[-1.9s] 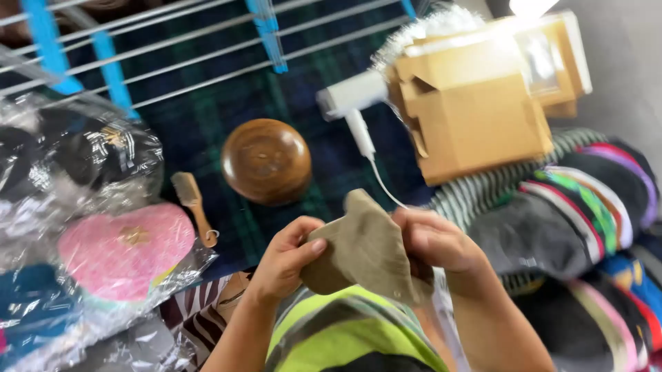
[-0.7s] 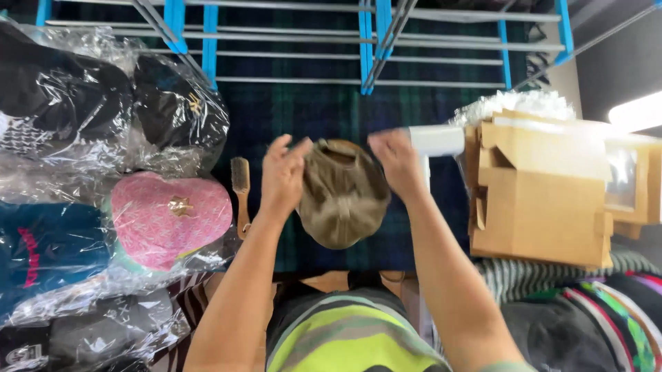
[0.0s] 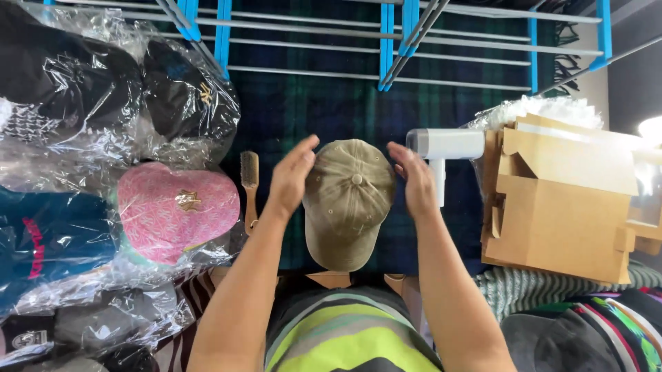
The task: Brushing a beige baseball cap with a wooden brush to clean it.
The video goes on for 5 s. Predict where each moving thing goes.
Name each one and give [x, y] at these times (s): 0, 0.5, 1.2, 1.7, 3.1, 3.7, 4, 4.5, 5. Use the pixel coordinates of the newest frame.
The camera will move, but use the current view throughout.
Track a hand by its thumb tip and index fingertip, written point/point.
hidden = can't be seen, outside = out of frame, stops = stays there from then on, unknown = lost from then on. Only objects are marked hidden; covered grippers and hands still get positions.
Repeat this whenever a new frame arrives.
wooden brush: [250, 189] [250, 189] [250, 189] [250, 189] [362, 205] [400, 177] [399, 207] [393, 207] [399, 158]
left hand: [310, 153]/[316, 138] [312, 233]/[308, 218] [320, 156]/[329, 148] [312, 154]/[323, 150] [325, 195]/[308, 167] [324, 195]/[308, 167] [321, 194]/[305, 167] [321, 229]/[304, 216] [317, 233]/[316, 228]
right hand: [407, 152]/[391, 144] [376, 234]/[383, 217] [390, 156]/[376, 149] [389, 159]/[375, 156] [371, 236]/[371, 208] [404, 209]/[410, 187] [405, 232]/[411, 213] [406, 240]/[411, 218] [413, 179]/[408, 164]

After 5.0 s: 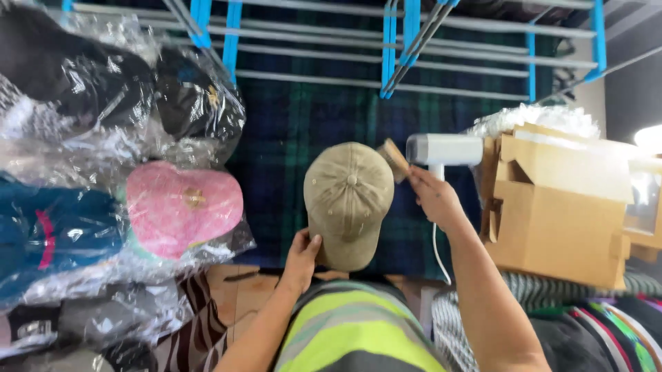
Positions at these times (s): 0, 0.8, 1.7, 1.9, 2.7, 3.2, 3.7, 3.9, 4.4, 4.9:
wooden brush: [399, 163] [401, 204] [406, 199] [402, 196] [312, 143] [309, 180] [295, 215] [303, 209] [297, 164] [330, 138]
left hand: [318, 234]/[316, 229] [318, 233]/[317, 232] [315, 236]/[313, 233] [338, 244]/[335, 227] [306, 140]/[301, 147] [296, 184]/[296, 172] [289, 224]/[288, 220] [294, 224]/[295, 206] [284, 170]/[280, 159] [318, 132]/[317, 137]
right hand: [412, 182]/[408, 168] [402, 225]/[402, 216] [416, 212]/[418, 206] [403, 229]/[413, 217] [386, 187]/[392, 182] [377, 190]/[387, 167] [383, 195]/[394, 172] [382, 201]/[398, 178] [381, 209]/[399, 184] [378, 211]/[398, 186]

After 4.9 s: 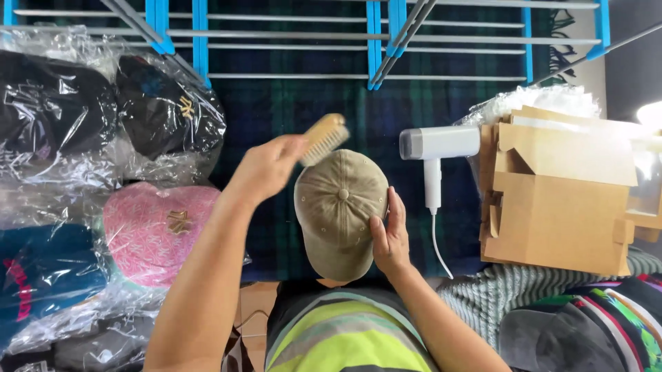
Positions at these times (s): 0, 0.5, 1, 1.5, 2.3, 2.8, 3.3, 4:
beige baseball cap: [340, 212] [341, 211] [343, 211] [342, 205] [342, 214] [338, 212] [342, 203] [344, 194]
wooden brush: [318, 143] [367, 131] [288, 183] [340, 238] [360, 135] [394, 173] [400, 227] [351, 264]
left hand: [303, 145]/[302, 147] [373, 122]/[355, 133] [281, 186]/[284, 190] [321, 262]/[312, 251] [313, 257]/[315, 246] [313, 258]/[313, 248] [316, 252]/[315, 246] [309, 249]/[311, 250]
right hand: [374, 219]/[393, 190] [374, 220]/[393, 190] [377, 220]/[394, 189] [346, 269]/[346, 248] [389, 146]/[383, 139] [410, 186]/[393, 183] [405, 250]/[417, 235] [365, 276]/[374, 273]

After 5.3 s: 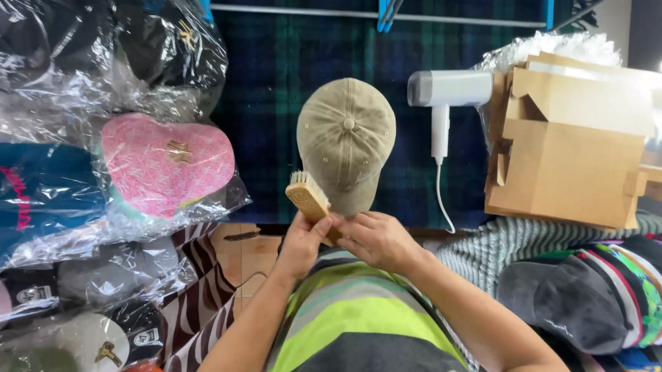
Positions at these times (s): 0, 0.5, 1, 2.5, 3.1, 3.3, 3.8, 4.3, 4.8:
beige baseball cap: [345, 143] [346, 143] [342, 147] [341, 143] [355, 110] [343, 130] [345, 137] [342, 141] [343, 143]
wooden brush: [313, 206] [295, 192] [299, 172] [281, 112] [326, 85] [352, 94] [386, 102] [402, 138] [407, 155]
left hand: [326, 219]/[325, 204] [296, 203]/[296, 202] [290, 181]/[297, 195] [271, 119]/[262, 133] [331, 103]/[333, 110] [335, 127]/[330, 115] [343, 166]/[308, 129] [348, 171]/[303, 130] [347, 170]/[302, 130]
right hand: [336, 238]/[339, 234] [368, 154]/[384, 121] [367, 134]/[378, 105] [374, 112]/[380, 89] [321, 150]/[341, 99] [369, 131]/[377, 106] [398, 90]/[394, 100] [408, 162]/[393, 164] [412, 180]/[400, 178]

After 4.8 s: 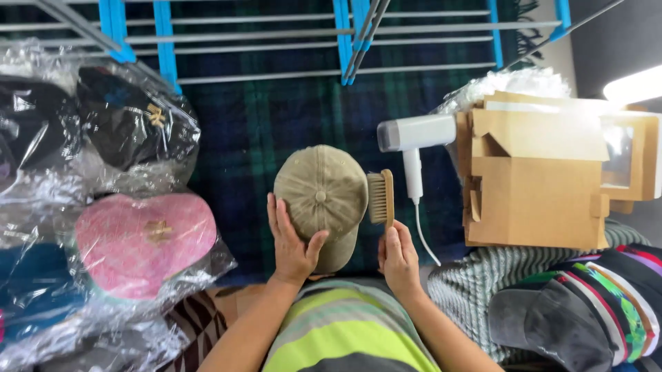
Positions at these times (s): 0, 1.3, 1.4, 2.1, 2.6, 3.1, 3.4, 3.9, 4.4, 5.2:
wooden brush: [385, 203] [280, 271] [275, 278] [306, 260] [325, 149] [329, 179] [344, 143] [379, 189] [382, 201] [377, 182]
white handheld garment steamer: [415, 143] [411, 143] [409, 149] [396, 147] stops
left hand: [328, 232]/[279, 200] [302, 276]/[281, 254] [296, 284]/[279, 266] [329, 266]/[322, 243] [312, 260]/[303, 250] [304, 263]/[294, 255] [306, 228]/[277, 193] [334, 220]/[304, 186] [333, 221]/[299, 187] [304, 244]/[294, 236]
right hand: [393, 229]/[381, 225] [399, 187]/[417, 169] [394, 192]/[410, 172] [333, 296]/[330, 262] [350, 161]/[350, 148] [362, 191]/[354, 175] [362, 152]/[360, 169] [387, 212]/[378, 212] [388, 221]/[380, 227] [384, 208]/[383, 199]

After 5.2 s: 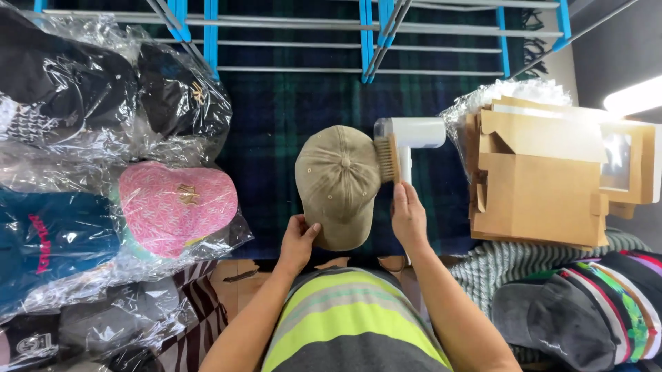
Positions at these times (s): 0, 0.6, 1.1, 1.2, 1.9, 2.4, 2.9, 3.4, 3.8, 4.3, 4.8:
wooden brush: [391, 164] [404, 191] [390, 158] [389, 181] [360, 170] [339, 123] [307, 137] [290, 201] [300, 194] [293, 188] [292, 170]
left hand: [318, 225]/[308, 218] [317, 222]/[312, 214] [317, 221]/[313, 214] [316, 221]/[312, 214] [342, 223]/[324, 196] [326, 136]/[327, 115] [299, 148]/[295, 138] [290, 213]/[281, 202] [304, 218]/[288, 196] [300, 208]/[283, 188] [293, 193]/[281, 172]
right hand: [397, 187]/[395, 182] [410, 213]/[408, 210] [399, 174]/[394, 183] [399, 187]/[395, 197] [370, 205]/[374, 193] [373, 167]/[377, 156] [363, 155]/[368, 137] [370, 159]/[376, 140] [370, 158]/[375, 140] [373, 160]/[376, 141] [373, 164]/[378, 145]

